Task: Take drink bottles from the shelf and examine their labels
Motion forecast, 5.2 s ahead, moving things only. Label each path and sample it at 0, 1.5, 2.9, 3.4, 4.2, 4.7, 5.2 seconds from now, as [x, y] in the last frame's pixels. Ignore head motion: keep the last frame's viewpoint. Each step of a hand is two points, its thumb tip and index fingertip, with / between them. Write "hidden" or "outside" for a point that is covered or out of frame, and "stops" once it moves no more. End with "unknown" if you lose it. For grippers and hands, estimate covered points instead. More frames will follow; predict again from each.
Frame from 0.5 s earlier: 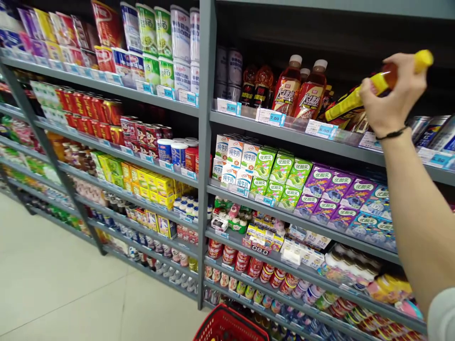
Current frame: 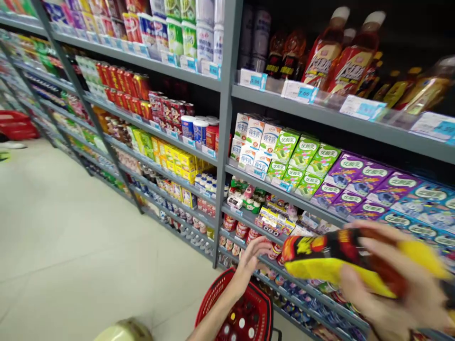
yellow-capped Hi-Tiger drink bottle: [363, 258] [241, 243] [246, 263] [258, 266] [242, 249] [254, 257] [260, 259]
left hand: [254, 256]/[265, 237] [225, 273]/[234, 246] [264, 266]/[244, 241] [276, 277]/[256, 247] [228, 242]/[222, 227] [223, 232]/[242, 221] [238, 228]/[251, 222]
right hand: [331, 249]/[347, 231] [233, 269]/[240, 244] [237, 308]/[239, 270] [241, 312]/[243, 272] [261, 279]/[265, 253] [276, 288]/[274, 287] [287, 275]/[268, 282]

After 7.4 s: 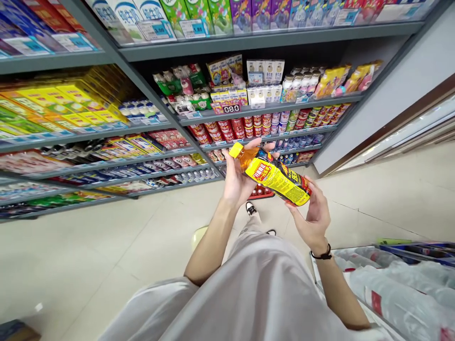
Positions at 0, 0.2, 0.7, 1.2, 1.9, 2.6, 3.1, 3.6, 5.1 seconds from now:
yellow-capped Hi-Tiger drink bottle: [274, 176] [287, 181] [303, 194] [303, 209] [297, 199] [303, 199] [302, 205] [295, 207] [285, 200]
left hand: [224, 143]/[260, 142] [243, 149]/[276, 148] [289, 167]/[305, 158] [294, 177]/[297, 170] [287, 163]/[285, 163] [284, 163]/[287, 164] [275, 161]/[308, 162] [268, 159]/[292, 164] [266, 166]/[272, 162]
right hand: [288, 204]/[309, 184] [301, 212]/[321, 189] [325, 220]/[315, 203] [320, 220]/[300, 226] [316, 222]/[299, 222] [329, 220]/[298, 218] [295, 231]/[324, 215] [287, 241]/[306, 216] [296, 228]/[293, 214]

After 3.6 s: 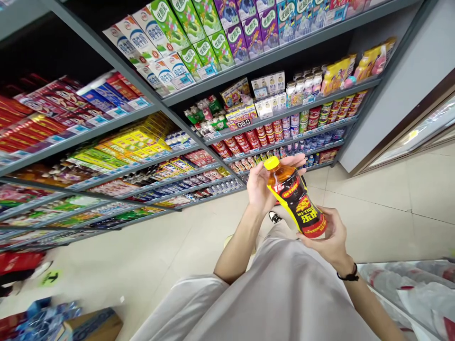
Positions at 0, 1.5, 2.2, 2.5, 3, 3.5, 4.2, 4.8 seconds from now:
yellow-capped Hi-Tiger drink bottle: [296, 200] [288, 195] [289, 200] [281, 200] [282, 200] [284, 204] [271, 198] [274, 199]
left hand: [260, 157]/[288, 159] [265, 164]/[272, 161] [263, 162]/[275, 155] [259, 167]/[279, 159] [258, 174]/[277, 166] [262, 168]/[278, 164] [239, 164]/[257, 166] [239, 165]/[258, 161]
right hand: [296, 234]/[315, 210] [302, 221]/[301, 209] [311, 210]/[288, 229] [296, 231]/[286, 214] [298, 225]/[291, 210] [306, 211]/[280, 237] [279, 231]/[295, 203] [287, 228]/[305, 203]

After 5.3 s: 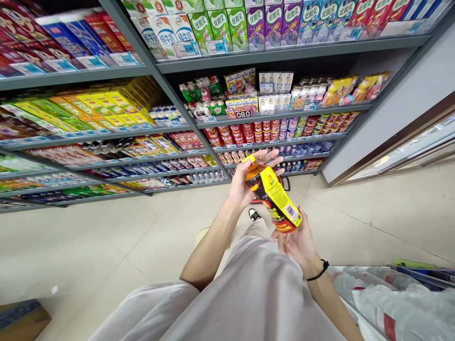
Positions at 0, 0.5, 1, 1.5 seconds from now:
yellow-capped Hi-Tiger drink bottle: [275, 196] [279, 199] [283, 207] [266, 209]
left hand: [253, 159]/[266, 154] [263, 163]/[273, 165] [287, 193]/[300, 185] unknown
right hand: [297, 208]/[271, 225] [294, 212]/[280, 232] [281, 215]/[277, 230] [283, 210]/[280, 206]

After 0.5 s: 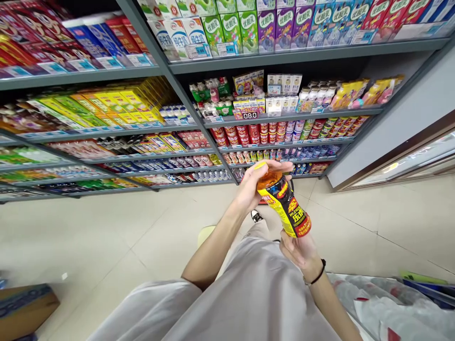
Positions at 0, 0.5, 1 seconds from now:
yellow-capped Hi-Tiger drink bottle: [284, 202] [287, 210] [269, 211]
left hand: [269, 165]/[279, 168] [293, 197]/[306, 190] unknown
right hand: [298, 216]/[283, 235] [284, 218]/[280, 234] [286, 213]/[284, 209]

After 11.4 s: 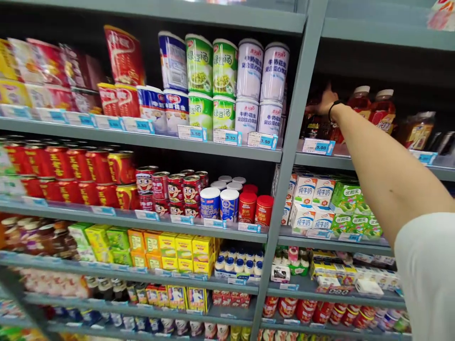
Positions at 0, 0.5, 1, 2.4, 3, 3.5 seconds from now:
black-capped amber drink bottle: [329, 125] [378, 86] outside hidden hidden hidden
right hand: [333, 93]/[322, 106] [385, 79]/[370, 89] outside unknown

